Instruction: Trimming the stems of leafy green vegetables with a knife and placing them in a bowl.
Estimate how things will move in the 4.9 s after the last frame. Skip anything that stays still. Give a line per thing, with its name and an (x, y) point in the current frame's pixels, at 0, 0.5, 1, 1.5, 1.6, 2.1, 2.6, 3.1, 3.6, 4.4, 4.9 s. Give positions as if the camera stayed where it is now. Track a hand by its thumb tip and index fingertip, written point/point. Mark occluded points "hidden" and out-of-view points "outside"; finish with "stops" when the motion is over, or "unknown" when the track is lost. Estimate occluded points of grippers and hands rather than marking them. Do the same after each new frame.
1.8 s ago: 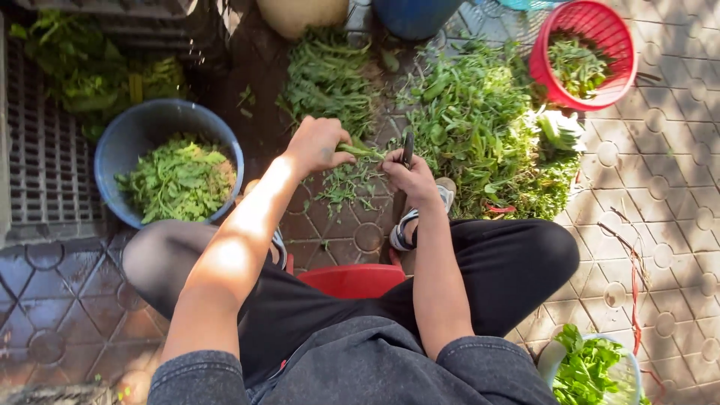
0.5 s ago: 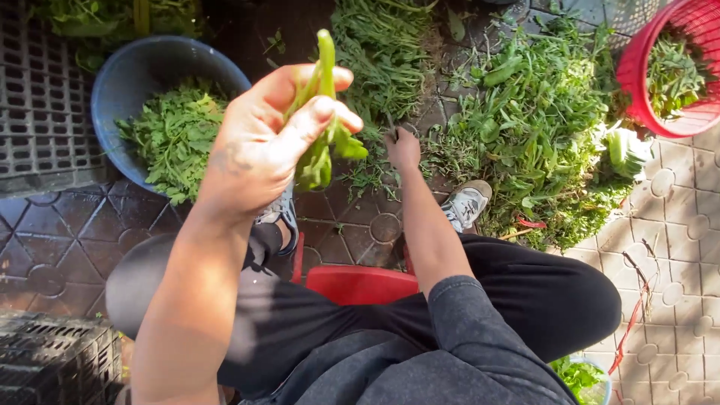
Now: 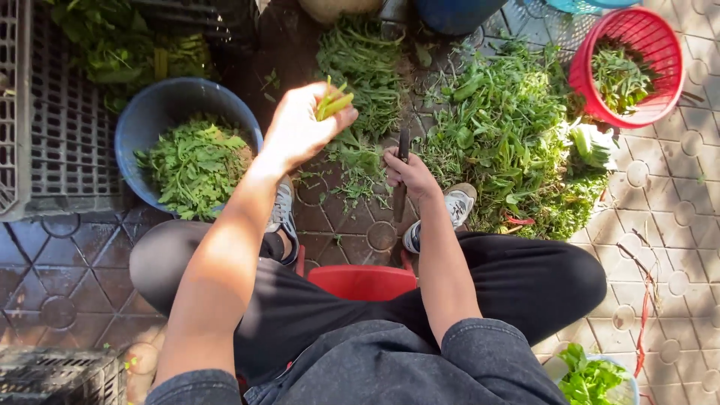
dark-bladed knife: (402, 174) (409, 184) (402, 186) (383, 200) (385, 200) (380, 184) (391, 183) (416, 176) (400, 188) (392, 199) (406, 182)
bunch of leafy green stems: (332, 105) (370, 150) (351, 150) (356, 157) (357, 158) (365, 156) (384, 145) (383, 113) hidden hidden hidden
left hand: (351, 115)/(341, 117) (376, 159)/(375, 150) (364, 153)/(358, 149) (360, 159)/(355, 157) (362, 161)/(356, 159) (377, 158)/(369, 159) (402, 155)/(393, 152) (396, 125)/(385, 121) outside (321, 157)/(316, 139) (381, 150)/(376, 156)
right hand: (384, 156)/(383, 157) (410, 152)/(398, 150) (378, 169)/(381, 170) (382, 164)/(374, 153) (380, 163)/(374, 148) (408, 141)/(398, 133) (416, 141)/(411, 132) (462, 155)/(437, 155) (433, 159)/(420, 160) (378, 173)/(381, 177) (402, 147)/(401, 148)

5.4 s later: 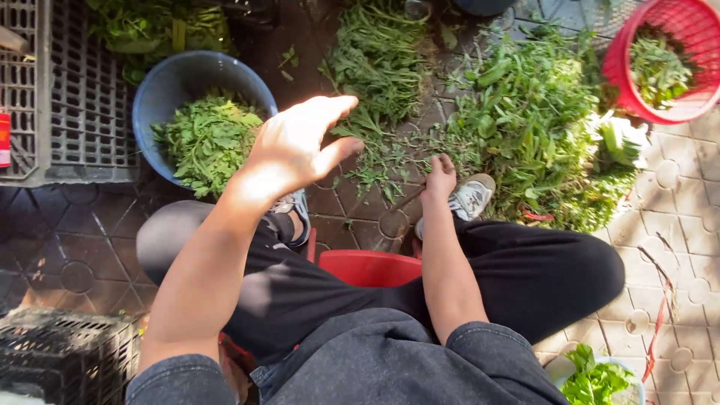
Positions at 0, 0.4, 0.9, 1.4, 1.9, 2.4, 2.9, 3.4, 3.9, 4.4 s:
dark-bladed knife: hidden hidden hidden (410, 193) (416, 176) (392, 176) (397, 188) (410, 178) (429, 163) (396, 180)
left hand: (357, 138)/(353, 97) (361, 167)/(353, 144) (373, 124)/(371, 111) (374, 132)/(366, 137) (377, 138)/(372, 149) (383, 140)/(379, 150) outside (320, 130)/(313, 98) (389, 138)/(383, 129) (386, 140)/(384, 147)
right hand: (428, 151)/(436, 151) (364, 152)/(364, 150) (398, 139)/(400, 131) (434, 142)/(408, 134) (453, 137)/(433, 127) (443, 131)/(422, 124) (424, 155)/(414, 157) (387, 146)/(391, 144) (414, 139)/(412, 132) (407, 136)/(401, 129)

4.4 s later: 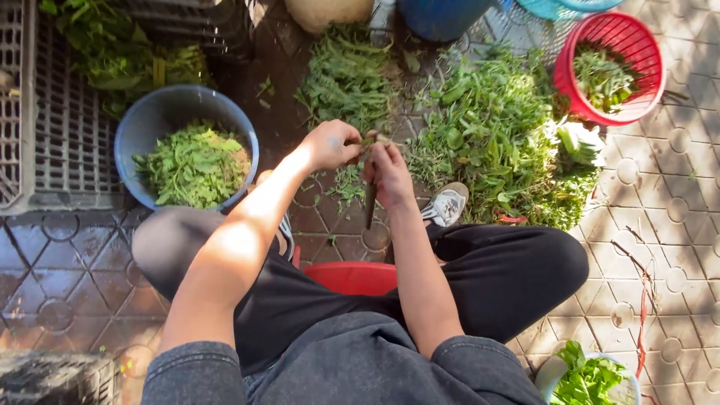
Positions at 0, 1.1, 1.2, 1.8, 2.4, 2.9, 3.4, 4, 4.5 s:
dark-bladed knife: (372, 186) (383, 167) (391, 174) (391, 185) hidden hidden (411, 186) (433, 187) (421, 176)
bunch of thick leafy green stalks: (366, 144) (341, 124) (359, 144) (356, 153) (239, 93) (279, 90) (337, 135) (381, 152) (370, 152)
left hand: (359, 148)/(358, 155) (336, 128)/(346, 108) (354, 147)/(360, 129) (364, 158)/(361, 153) (266, 76)/(276, 75) (298, 71)/(308, 74) (344, 145)/(338, 140) (368, 157)/(377, 145) (377, 162)/(381, 157)
right hand: (379, 142)/(373, 138) (364, 143)/(363, 147) (376, 143)/(374, 145) (430, 140)/(416, 138) (386, 106)/(391, 105) (367, 182)/(370, 178) (390, 162)/(386, 160) (424, 148)/(419, 142) (422, 140)/(415, 145)

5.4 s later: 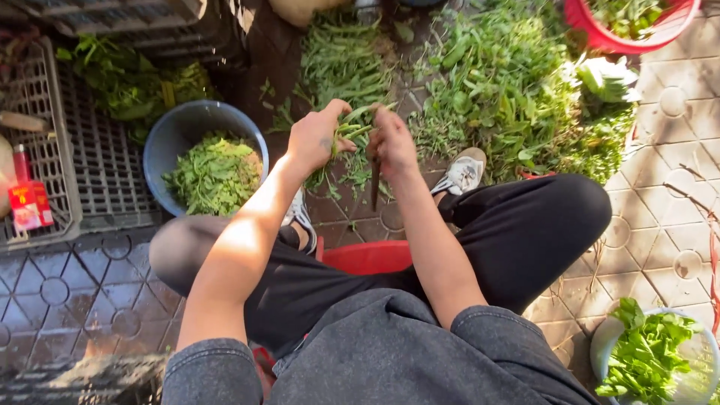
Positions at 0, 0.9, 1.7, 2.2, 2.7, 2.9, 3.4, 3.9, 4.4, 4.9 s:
dark-bladed knife: (376, 166) hidden (392, 163) (398, 182) (396, 173) (395, 169) (393, 159) (380, 160) (377, 152) (387, 140)
bunch of thick leafy green stalks: (343, 133) (177, 86) (331, 124) (321, 162) (256, 129) (247, 123) (335, 128) (327, 118) (331, 135) outside
left hand: (352, 148)/(345, 116) (163, 34)/(185, 53) (331, 131)/(332, 132) (330, 160)/(332, 162) (265, 107)/(280, 116) (253, 99)/(268, 99) (341, 117)/(343, 136) (343, 111)/(339, 110) (350, 126)/(344, 128) outside
right hand: (381, 107)/(375, 115) (342, 135)/(342, 133) (402, 115)/(379, 119) (428, 124)/(412, 137) (394, 165)/(397, 163) (382, 168)/(387, 166) (378, 126)/(384, 126) (401, 106)/(364, 107) (406, 99)/(392, 97) (404, 142)/(401, 148)

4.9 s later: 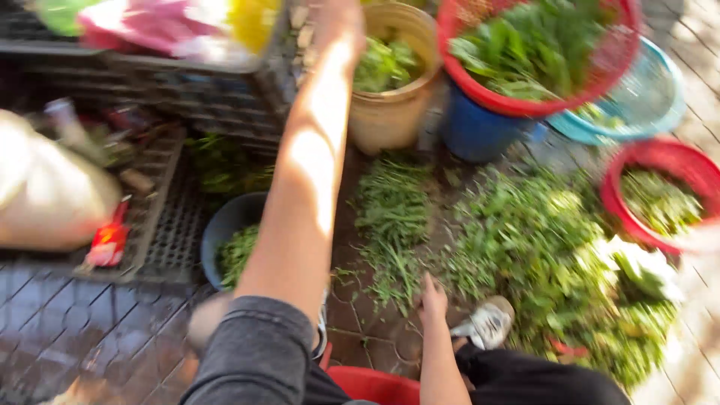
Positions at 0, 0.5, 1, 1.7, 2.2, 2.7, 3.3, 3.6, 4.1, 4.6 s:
dark-bladed knife: (412, 275) (423, 266) (434, 257) (398, 304) (424, 298) (429, 275) (417, 279) (392, 299) (413, 302) (411, 299)
handful of leafy green sprigs: hidden (403, 259) (395, 204) (394, 254) (347, 236) (298, 208) (380, 243) (379, 246) (337, 234) (278, 209)
left hand: (379, 69)/(366, 14) (346, 234)/(347, 202) (351, 207)/(355, 197) (390, 253)/(391, 244) (354, 237)/(362, 228) (319, 212)/(318, 198) (382, 250)/(375, 252) (379, 248)/(374, 253) (352, 238)/(348, 241) (296, 205)/(299, 188)
right hand: (429, 274)/(425, 278) (411, 297)/(420, 296) (418, 257)/(422, 249) (403, 256)/(399, 245) (458, 265)/(452, 266) (409, 261)/(409, 259) (404, 250)/(402, 252) (399, 254)/(389, 250) (431, 266)/(428, 270) (419, 230)/(424, 234)

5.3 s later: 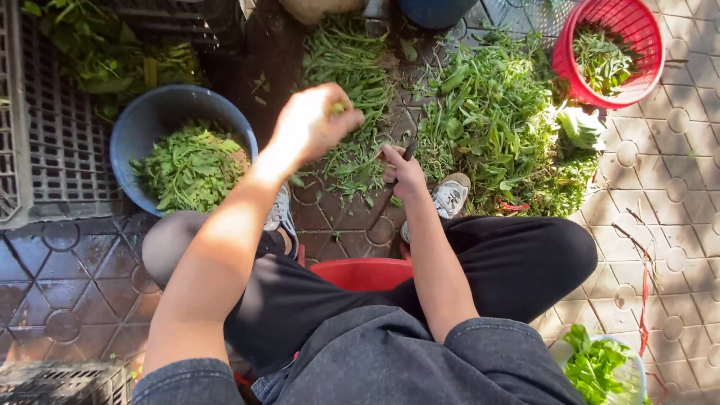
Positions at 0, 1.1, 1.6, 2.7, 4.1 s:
dark-bladed knife: (390, 187) (391, 235) (367, 191) (380, 233) (371, 223)
handful of leafy green sprigs: (336, 110) (334, 123) (344, 141) (323, 107) (307, 126)
left hand: (360, 115)/(350, 118) (349, 104)/(348, 109) (358, 143)/(355, 140) (335, 85)/(344, 96) (317, 106)/(330, 108)
right hand: (383, 146)/(386, 154) (385, 195)/(392, 196) (359, 155)/(358, 155) (393, 192)/(398, 198) (394, 184)/(392, 193)

